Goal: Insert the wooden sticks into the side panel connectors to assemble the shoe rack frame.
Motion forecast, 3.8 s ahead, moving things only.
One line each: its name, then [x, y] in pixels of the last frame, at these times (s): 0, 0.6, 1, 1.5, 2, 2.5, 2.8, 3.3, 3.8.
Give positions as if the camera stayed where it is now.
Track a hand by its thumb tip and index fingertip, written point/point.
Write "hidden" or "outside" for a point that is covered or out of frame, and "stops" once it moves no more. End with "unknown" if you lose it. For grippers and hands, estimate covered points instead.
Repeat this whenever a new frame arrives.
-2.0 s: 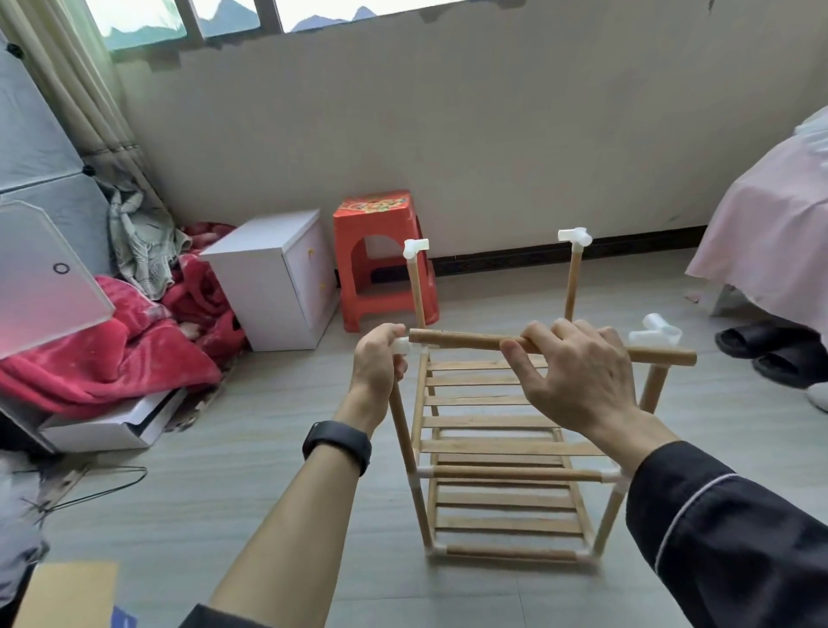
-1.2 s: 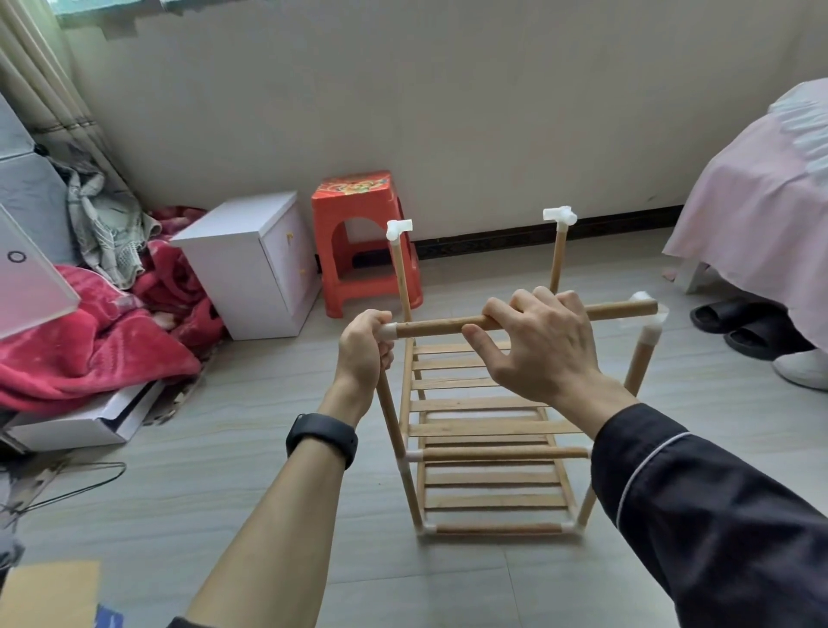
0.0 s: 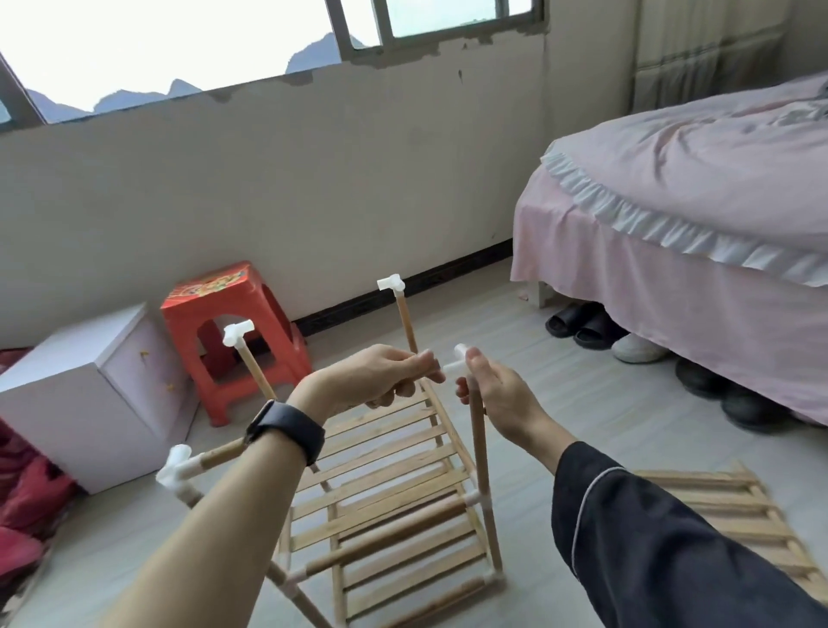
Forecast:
wooden shoe rack frame: [382, 473] [387, 481] [386, 486] [385, 488] [368, 490] [352, 483] [355, 485] [352, 490] [347, 493]
left hand: [434, 350]/[442, 382] [438, 366]/[444, 382] [440, 363]/[438, 379] [450, 367]/[444, 379] [416, 369]/[411, 370] [210, 417]/[219, 438] [212, 423]/[211, 435] [198, 411]/[214, 434] [276, 435]/[271, 433]
right hand: [469, 344]/[459, 384] [469, 347]/[451, 373] [453, 355]/[451, 384] [460, 356]/[448, 378] [464, 352]/[448, 381] [445, 343]/[446, 378] [445, 345]/[446, 378] [447, 342]/[457, 344] [374, 394]/[420, 394]

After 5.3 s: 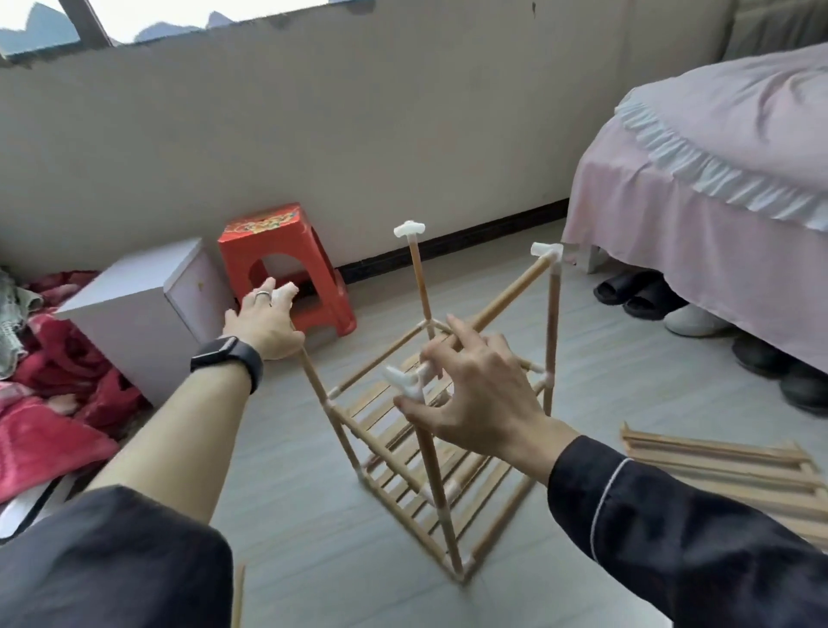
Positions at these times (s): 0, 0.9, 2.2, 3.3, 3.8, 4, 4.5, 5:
wooden shoe rack frame: [420, 427] [471, 410] [458, 390] [422, 358] [434, 347] [434, 347] [434, 347] [422, 358]
round wooden stick: [492, 311] [527, 233] [423, 224] [379, 213] [384, 226] stops
round wooden stick: [238, 598] [238, 598] [238, 598] [238, 598] [238, 598] outside [332, 511] [459, 299]
left hand: [296, 338]/[295, 293] [442, 394]/[426, 347] [347, 353]/[336, 330] [323, 333]/[290, 302] [247, 624]/[228, 594] outside [333, 527]/[331, 511] [325, 322]/[305, 308]
right hand: [402, 399]/[428, 377] [501, 336]/[521, 323] [548, 297]/[557, 296] [488, 300]/[505, 294] [371, 538]/[371, 501] [366, 584]/[357, 549] [335, 502]/[362, 495] [445, 257]/[442, 284]

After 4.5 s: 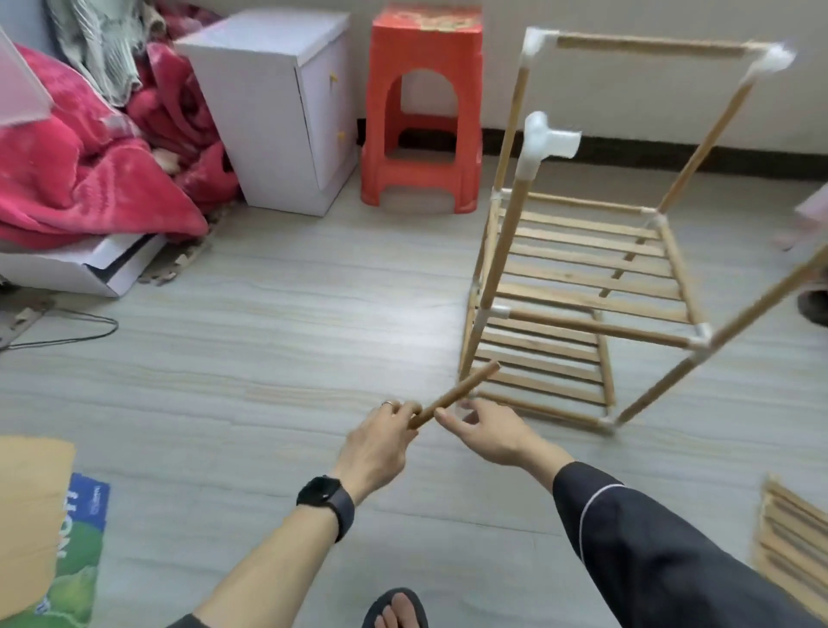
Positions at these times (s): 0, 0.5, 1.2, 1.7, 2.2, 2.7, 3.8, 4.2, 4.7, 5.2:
wooden shoe rack frame: [589, 278] [567, 282] [559, 278] [562, 329] [562, 340] [557, 351] [551, 358] [552, 364] [565, 349] [548, 368]
round wooden stick: [427, 414] outside outside outside outside outside outside outside [755, 287] [777, 296]
left hand: [415, 426]/[418, 408] [594, 175]/[567, 136] [553, 113]/[551, 162] [576, 198]/[554, 258] [559, 202]/[544, 223] [540, 217]/[570, 233] [530, 207]/[549, 228] [525, 205]/[540, 224] [538, 200]/[543, 162] outside
right hand: [435, 408]/[455, 408] outside outside outside outside [658, 242]/[703, 250] [636, 260]/[687, 276] [601, 257]/[642, 270] outside outside

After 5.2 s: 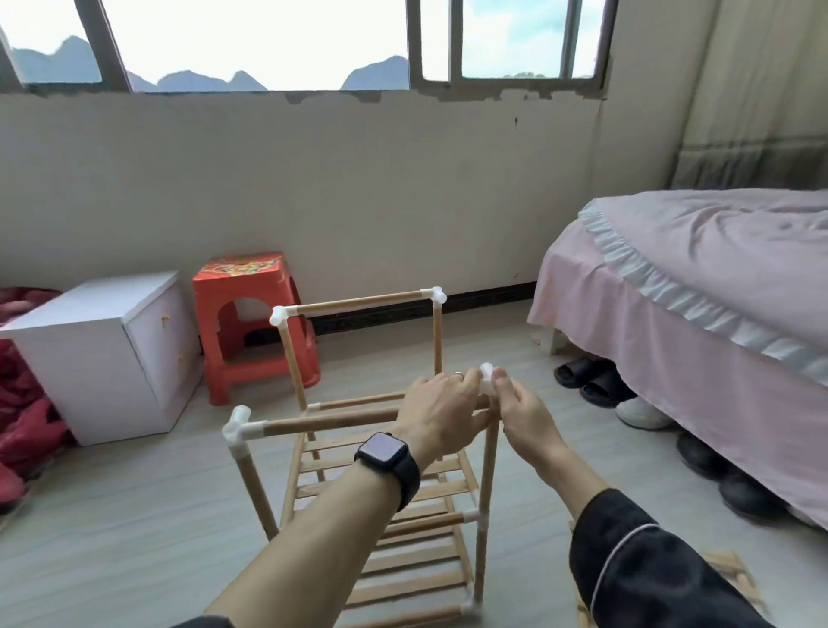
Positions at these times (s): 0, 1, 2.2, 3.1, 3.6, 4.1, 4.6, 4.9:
wooden shoe rack frame: [388, 499] [398, 485] [379, 479] [381, 479] [379, 476] [397, 488] stops
round wooden stick: [375, 416] [359, 412] [367, 408] [363, 409] [375, 401] [359, 408] stops
left hand: [497, 401]/[479, 371] [478, 397]/[456, 395] [243, 409]/[249, 405] [240, 413]/[249, 415] [264, 388]/[252, 395] [408, 391]/[407, 414] [401, 398]/[400, 413] [410, 393]/[406, 411]
right hand: [494, 366]/[472, 386] [497, 370]/[483, 366] [467, 375]/[494, 378] [454, 375]/[491, 379] [476, 357]/[466, 384] [460, 375]/[468, 400] [457, 376]/[463, 402] [471, 354]/[450, 388]

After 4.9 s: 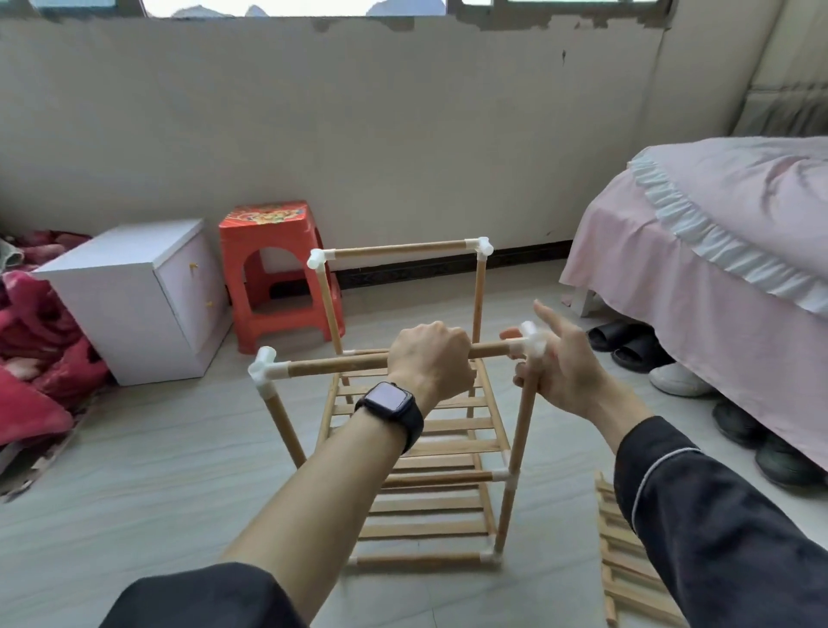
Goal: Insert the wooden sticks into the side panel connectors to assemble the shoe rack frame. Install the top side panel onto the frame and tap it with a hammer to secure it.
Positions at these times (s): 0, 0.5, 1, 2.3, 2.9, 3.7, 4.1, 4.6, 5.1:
wooden shoe rack frame: [427, 440] [424, 439] [425, 440] [414, 421] stops
slatted wooden panel: [634, 563] [634, 563] [634, 563] [704, 567] [788, 443] outside [521, 132] [353, 129] [332, 121]
left hand: [456, 346]/[454, 364] [449, 339]/[448, 361] [457, 337]/[453, 356] [556, 612]/[558, 583] [677, 415]/[683, 369] [495, 152]/[480, 130] [369, 197]/[356, 184] [299, 168]/[302, 198] [214, 169]/[245, 204]
right hand: [526, 306]/[498, 342] [513, 317]/[509, 339] [515, 315]/[512, 347] [658, 613]/[641, 590] [746, 423]/[739, 408] [608, 111]/[623, 111] [446, 120]/[465, 123] [402, 85]/[422, 38] [545, 171]/[508, 234]

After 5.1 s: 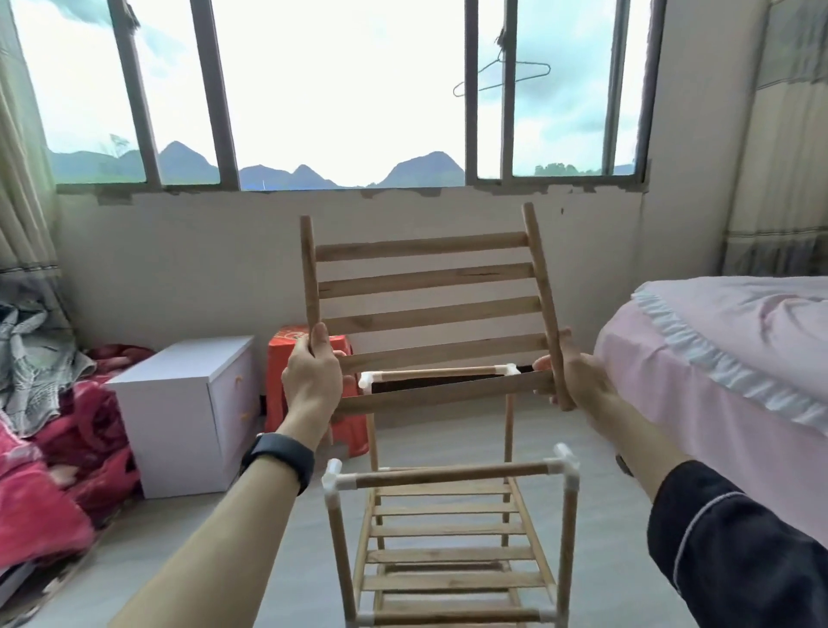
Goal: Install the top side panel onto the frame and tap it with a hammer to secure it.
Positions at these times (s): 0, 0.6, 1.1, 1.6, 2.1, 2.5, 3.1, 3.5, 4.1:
wooden shoe rack frame: [450, 544] [450, 544] [450, 544] [450, 544] [450, 544] [450, 544] [459, 595] [452, 585] [431, 580]
round wooden stick: [440, 373] [440, 373] [440, 373] [440, 373] [440, 373] [440, 373] [440, 373] [489, 381] [490, 384]
round wooden stick: [450, 474] [450, 474] [450, 474] [450, 474] [450, 474] [450, 474] [415, 494] [373, 461] [354, 455]
slatted wooden panel: [433, 317] [446, 372] [426, 364] [435, 372] [439, 396] [440, 412] [458, 430] [445, 426] [432, 421]
left hand: [316, 322]/[328, 343] [350, 427]/[352, 427] [324, 429]/[334, 424] [331, 430]/[346, 426] [332, 431]/[346, 447] [336, 437]/[333, 462] [494, 477]/[494, 466] [426, 465]/[385, 474] [435, 458]/[449, 472]
right hand: [564, 324]/[537, 368] [541, 380]/[540, 397] [514, 390]/[518, 398] [524, 394]/[531, 408] [526, 404]/[536, 418] [528, 414]/[533, 432] [532, 463]/[534, 477] [459, 465]/[460, 468] [441, 457]/[437, 461]

